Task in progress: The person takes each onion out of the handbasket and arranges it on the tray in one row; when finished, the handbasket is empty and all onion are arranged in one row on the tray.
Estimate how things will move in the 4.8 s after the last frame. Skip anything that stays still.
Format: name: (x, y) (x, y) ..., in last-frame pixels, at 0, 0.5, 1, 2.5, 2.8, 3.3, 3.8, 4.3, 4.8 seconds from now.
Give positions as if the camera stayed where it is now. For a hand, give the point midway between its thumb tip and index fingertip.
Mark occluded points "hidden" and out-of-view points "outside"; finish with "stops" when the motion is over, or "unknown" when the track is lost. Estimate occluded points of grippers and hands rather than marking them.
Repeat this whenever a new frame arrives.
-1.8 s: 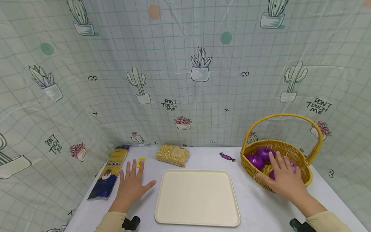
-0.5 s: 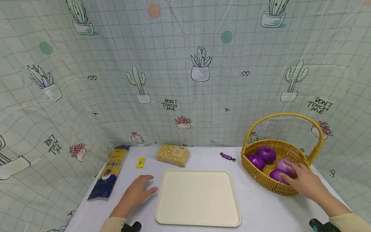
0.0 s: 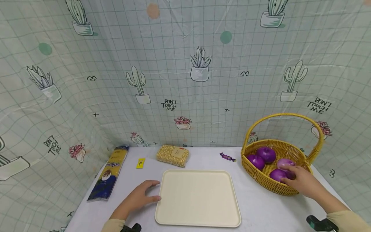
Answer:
purple onion: (278, 176) (278, 176) (277, 175) (275, 174) (275, 173) (275, 172) (272, 170) (277, 170) (273, 170)
right hand: (281, 172) (277, 171) (276, 171) (274, 170) (274, 170) (274, 168) (271, 166) (275, 165) (271, 165)

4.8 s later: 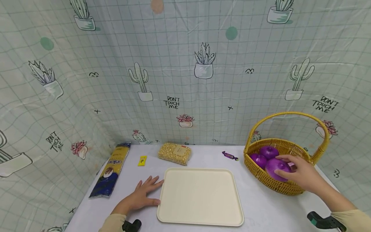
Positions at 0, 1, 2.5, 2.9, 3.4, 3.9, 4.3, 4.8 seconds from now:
purple onion: (277, 169) (260, 173) (228, 179) (221, 178) (214, 177) (204, 176) (196, 175) (187, 176)
right hand: (275, 165) (257, 168) (225, 175) (219, 174) (212, 173) (202, 173) (194, 171) (186, 172)

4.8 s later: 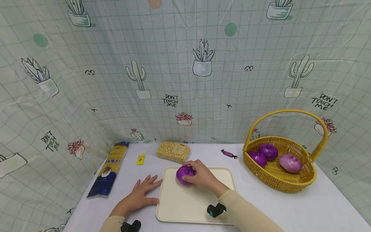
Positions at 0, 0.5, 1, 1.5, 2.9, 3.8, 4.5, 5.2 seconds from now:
purple onion: (185, 175) (178, 173) (175, 172) stops
right hand: (184, 171) (177, 169) (174, 168) (174, 168) (176, 165) (182, 168) (191, 171) (201, 175)

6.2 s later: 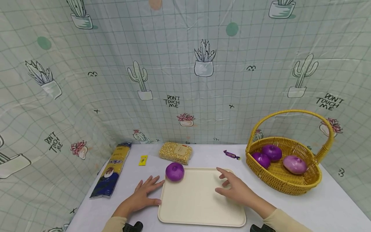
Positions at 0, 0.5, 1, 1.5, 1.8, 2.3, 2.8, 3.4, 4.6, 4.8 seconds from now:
right hand: (217, 176) (223, 177) (232, 175) (243, 171) (249, 169) (259, 165) (265, 160) (263, 157) (258, 156) (259, 156)

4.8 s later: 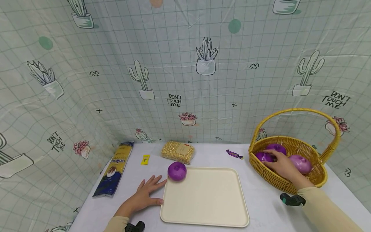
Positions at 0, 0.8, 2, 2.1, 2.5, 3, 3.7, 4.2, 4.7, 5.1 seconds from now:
dark purple onion: (264, 159) (265, 159) (270, 158) (270, 158) (272, 158) (271, 160) (262, 167) (253, 172) (244, 177) (238, 179)
right hand: (262, 156) (262, 155) (269, 154) (269, 154) (270, 154) (269, 156) (261, 163) (252, 169) (243, 174) (238, 176)

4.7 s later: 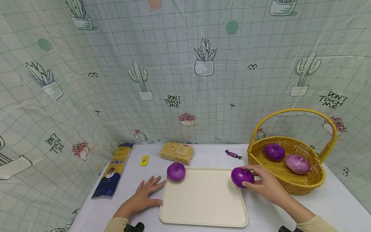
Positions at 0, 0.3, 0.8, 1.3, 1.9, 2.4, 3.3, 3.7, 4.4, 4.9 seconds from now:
dark purple onion: (242, 177) (237, 179) (228, 181) (220, 179) (210, 178) (203, 175) (195, 172) stops
right hand: (242, 174) (236, 176) (228, 177) (220, 176) (209, 175) (203, 172) (195, 169) (195, 169) (196, 169) (200, 169)

